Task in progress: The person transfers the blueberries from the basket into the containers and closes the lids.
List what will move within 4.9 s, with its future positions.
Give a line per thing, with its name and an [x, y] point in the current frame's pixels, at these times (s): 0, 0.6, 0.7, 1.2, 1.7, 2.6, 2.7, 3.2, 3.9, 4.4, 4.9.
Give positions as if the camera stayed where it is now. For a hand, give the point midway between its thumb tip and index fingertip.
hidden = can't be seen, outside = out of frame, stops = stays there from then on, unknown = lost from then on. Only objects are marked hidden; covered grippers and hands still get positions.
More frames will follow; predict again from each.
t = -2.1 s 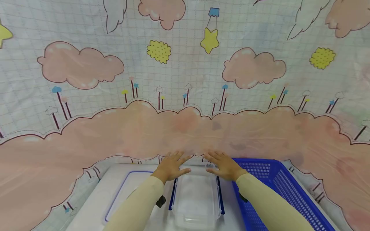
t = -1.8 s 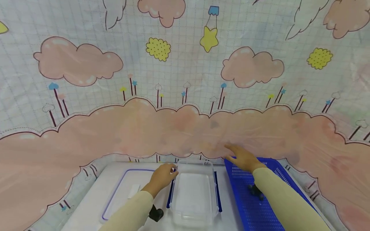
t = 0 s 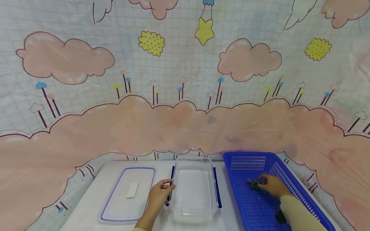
blueberry: hidden hidden hidden [256, 179] [248, 173] [233, 166] [231, 164] [222, 159] [215, 155] [204, 155] [192, 156]
right hand: [254, 183] [254, 183] [254, 183] [252, 182] [243, 173] [229, 164] [227, 163] [218, 160] [211, 156] [201, 155] [189, 158]

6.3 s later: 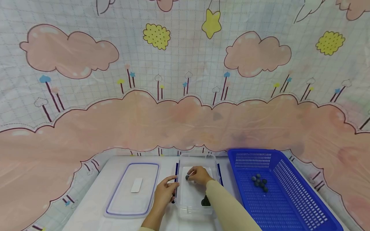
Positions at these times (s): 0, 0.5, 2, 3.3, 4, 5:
blueberry: [258, 176] [258, 176] [258, 176] [258, 175] [258, 164] [254, 168]
right hand: [184, 178] [191, 160] [256, 173] [256, 174] [255, 164] [249, 169]

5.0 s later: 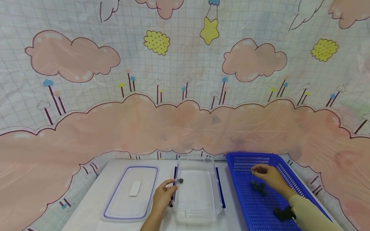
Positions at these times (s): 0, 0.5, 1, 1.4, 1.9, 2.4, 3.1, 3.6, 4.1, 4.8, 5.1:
blueberry: [252, 171] [246, 174] [235, 169] [225, 166] [220, 163] [212, 161] [200, 160] [195, 164] [190, 172] [188, 181] [188, 180]
right hand: [247, 172] [242, 174] [230, 170] [221, 166] [215, 163] [209, 161] [197, 160] [191, 164] [186, 172] [184, 178] [194, 163]

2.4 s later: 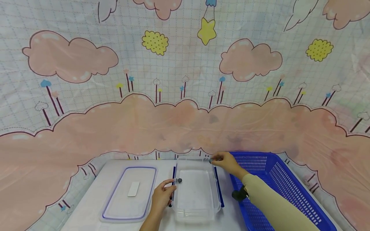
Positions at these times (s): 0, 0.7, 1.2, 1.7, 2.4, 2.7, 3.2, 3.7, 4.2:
blueberry: [210, 160] [199, 160] [193, 164] [189, 172] [187, 180] stops
right hand: [207, 161] [195, 160] [189, 164] [185, 172] [183, 178] [192, 162] [244, 157] [257, 174] [256, 181]

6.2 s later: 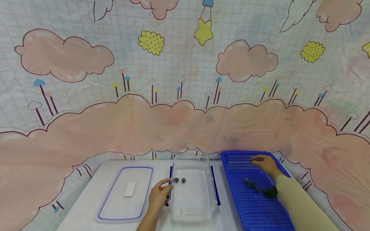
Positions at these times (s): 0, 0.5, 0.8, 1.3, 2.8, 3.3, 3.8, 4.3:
blueberry: [251, 162] [241, 161] [235, 161] [227, 161] [205, 157] [196, 159] [190, 163] [188, 168]
right hand: [247, 161] [236, 161] [231, 160] [223, 160] [201, 157] [192, 159] [187, 163] [185, 168]

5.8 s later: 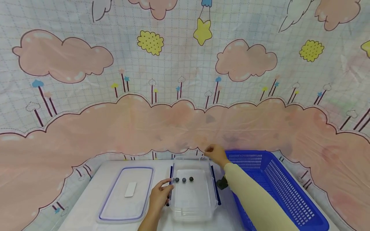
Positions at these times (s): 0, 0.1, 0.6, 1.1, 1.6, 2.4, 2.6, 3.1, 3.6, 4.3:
blueberry: [246, 179] [246, 179] [246, 179] [246, 179] [245, 179] [245, 177] [243, 174] [236, 166] [230, 164] [219, 160]
right hand: [202, 153] [212, 149] [246, 157] [245, 173] [243, 178] [241, 176] [240, 173] [231, 166] [226, 163] [215, 160]

